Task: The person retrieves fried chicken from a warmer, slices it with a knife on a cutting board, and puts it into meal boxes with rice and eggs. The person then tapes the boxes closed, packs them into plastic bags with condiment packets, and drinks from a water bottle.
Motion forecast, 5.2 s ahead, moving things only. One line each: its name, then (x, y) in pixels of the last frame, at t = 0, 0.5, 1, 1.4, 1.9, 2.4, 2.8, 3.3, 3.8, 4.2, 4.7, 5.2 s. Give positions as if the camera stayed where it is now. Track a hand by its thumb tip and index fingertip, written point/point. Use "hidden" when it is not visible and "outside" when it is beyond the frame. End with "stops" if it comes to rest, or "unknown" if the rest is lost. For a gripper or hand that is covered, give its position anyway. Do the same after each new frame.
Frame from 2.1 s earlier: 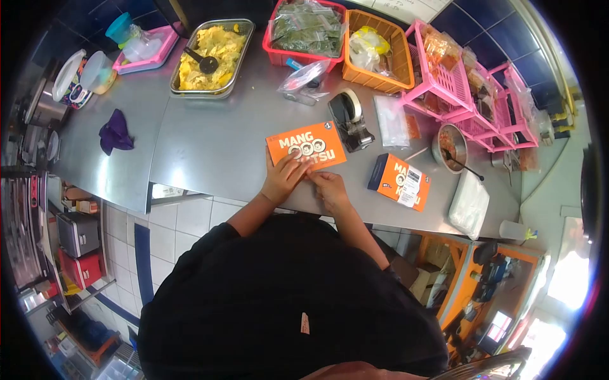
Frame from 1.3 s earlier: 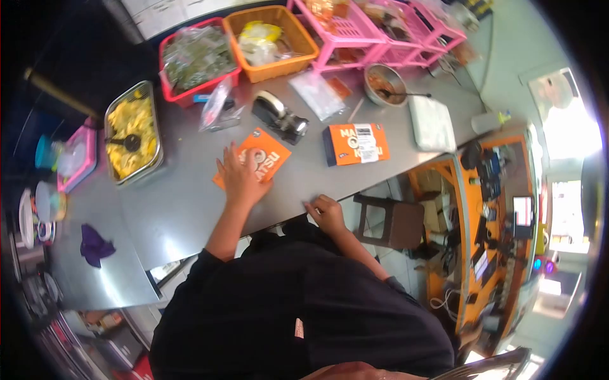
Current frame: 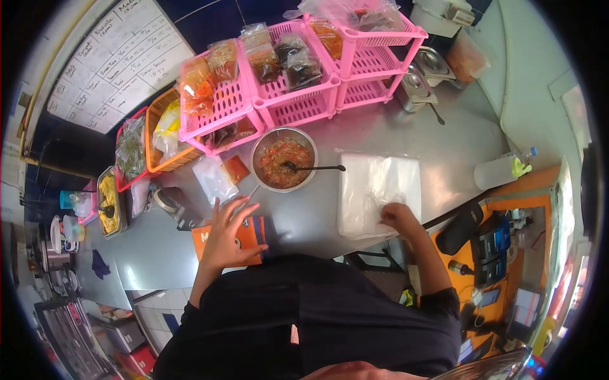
clear plastic carrier bag: (379, 195) (435, 204) (347, 313) (331, 375) (329, 357) (414, 348) (414, 359) (419, 357) (421, 358) (414, 355) (340, 350) (250, 345)
left hand: (266, 247)/(256, 206) (281, 257)/(277, 229) (325, 313)/(342, 298) (328, 353)/(333, 354) (338, 367)/(337, 360) (401, 351)/(407, 348) (410, 369)/(414, 366) (416, 366)/(419, 363) (422, 363)/(425, 360) (380, 357)/(389, 355) (303, 365)/(296, 359) (225, 349)/(221, 352)
right hand: (380, 224)/(386, 219) (482, 172)/(471, 166) (426, 331)/(419, 318) outside (342, 376)/(345, 373) (460, 369)/(469, 363) (513, 324)/(518, 322) (501, 316)/(507, 313) (469, 352)/(481, 340) (444, 355)/(451, 356) (387, 348)/(388, 343) (274, 345)/(268, 336)

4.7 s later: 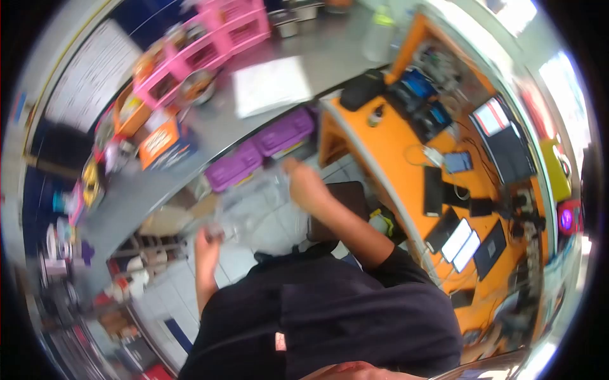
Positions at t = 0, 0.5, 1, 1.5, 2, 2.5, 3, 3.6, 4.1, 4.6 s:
orange and blue Mang Katsu meal box: (160, 143) (160, 143) (155, 143) (92, 213) (78, 201) (91, 201) (91, 201) hidden hidden hidden
orange and blue meal box with white label: (175, 155) (175, 155) (175, 155) (175, 155) (175, 155) (175, 155) (132, 150) (125, 206) (132, 203) (132, 203)
clear plastic carrier bag: (249, 201) (220, 264) (113, 279) (94, 224) (118, 204) (117, 203) (121, 205) (120, 208) (123, 202) (125, 204)
left hand: (218, 234)/(212, 229) (183, 286)/(182, 294) (97, 266)/(94, 269) (67, 208)/(65, 208) (94, 228)/(96, 217) (65, 221)/(69, 213) (69, 220)/(71, 212) (72, 231)/(67, 228) (69, 211)/(68, 210) (73, 194)/(72, 195)
right hand: (294, 178)/(288, 167) (214, 252)/(208, 244) (156, 161)/(131, 151) (80, 214)/(81, 217) (79, 185)/(80, 193) (107, 178)/(98, 160) (108, 170)/(103, 145) (107, 225)/(92, 215) (116, 124)/(115, 124) (115, 113)/(116, 112)

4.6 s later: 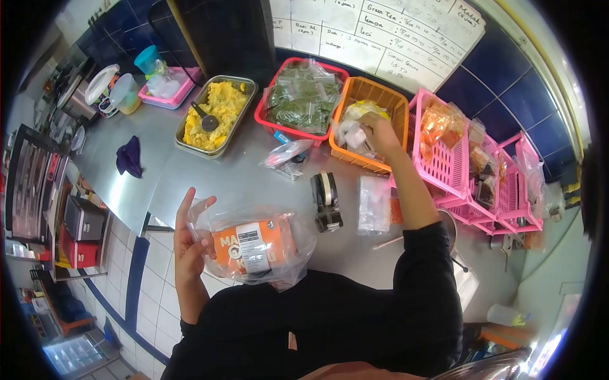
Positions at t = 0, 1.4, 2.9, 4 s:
clear plastic carrier bag: (255, 245) (263, 235) stops
small clear bag of white condiment packets: (354, 135) (344, 136) (405, 142) hidden
left hand: (207, 240)/(189, 191) (356, 155)/(353, 134) (258, 239)/(235, 207) (169, 372)/(179, 363)
right hand: (359, 126)/(360, 125) (367, 134)/(365, 132) (462, 164)/(451, 139) outside

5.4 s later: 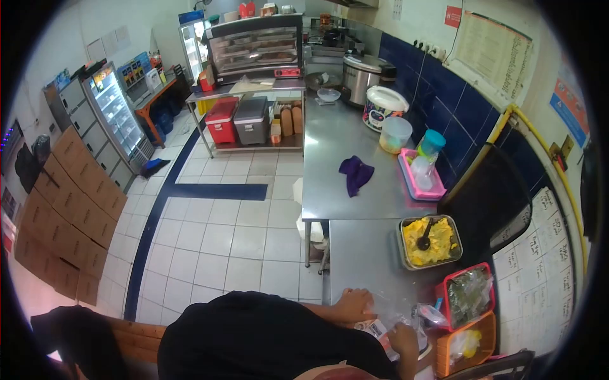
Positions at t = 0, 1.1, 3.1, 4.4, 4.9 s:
orange and blue meal box with white label: (377, 337) (377, 337) (315, 267) (359, 331) (357, 332)
clear plastic carrier bag: (388, 321) (362, 326) (326, 290) (360, 338) (358, 339)
left hand: (374, 320)/(376, 304) (331, 322)/(337, 304) (341, 266)/(349, 256) (361, 354)/(371, 349) (362, 352)/(370, 346)
right hand: (389, 330)/(391, 328) (351, 344)/(361, 341) (332, 343)/(310, 358) (441, 328)/(440, 326) (443, 325)/(444, 325)

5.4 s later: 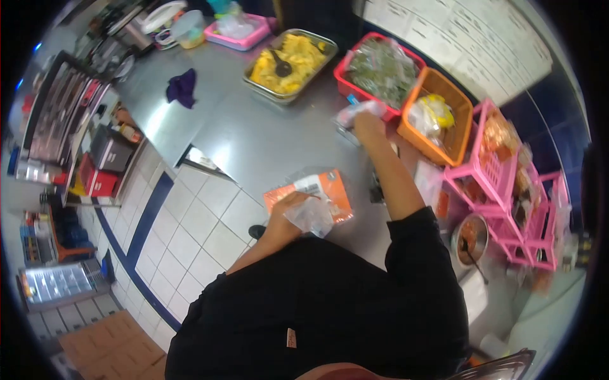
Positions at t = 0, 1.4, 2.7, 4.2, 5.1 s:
orange and blue meal box with white label: (309, 197) (306, 201) (306, 203) (286, 208) (289, 219)
clear plastic carrier bag: (309, 204) (266, 228) (287, 217) (255, 245) (244, 249)
thin cable tie: hidden hidden (336, 193) (307, 213) (298, 207)
left hand: (314, 213)/(315, 201) (311, 214)/(314, 204) (307, 210)/(309, 198) (310, 213)/(301, 184) (302, 215)/(294, 178)
right hand: (357, 124)/(359, 126) (362, 136)/(369, 136) (344, 197)/(345, 196) (308, 215)/(307, 209) (307, 216)/(307, 212)

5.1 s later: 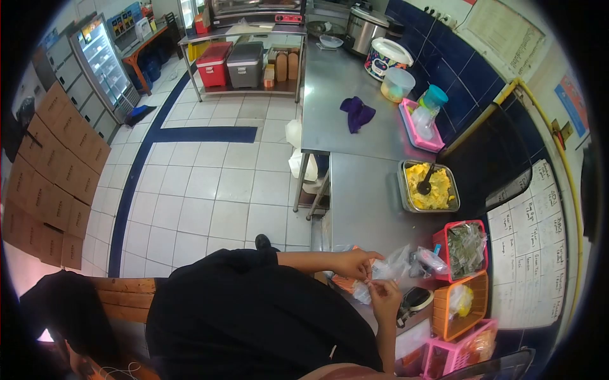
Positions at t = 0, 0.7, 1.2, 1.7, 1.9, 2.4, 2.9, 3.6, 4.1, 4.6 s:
orange and blue meal box with white label: (353, 275) (353, 275) (353, 275) (374, 282) (366, 301) outside outside outside stops
clear plastic carrier bag: (371, 273) (371, 275) (368, 276) (355, 254) (353, 283) outside outside outside stops
left hand: (366, 282)/(384, 258) (364, 279)/(382, 262) (359, 269)/(359, 264) (369, 260)/(372, 257) (379, 267)/(370, 271) (385, 368)/(371, 361) outside outside outside unknown
right hand: (370, 286)/(373, 284) (366, 285)/(370, 281) (371, 284)/(374, 283) (364, 276)/(382, 275) (363, 304)/(373, 305) outside unknown

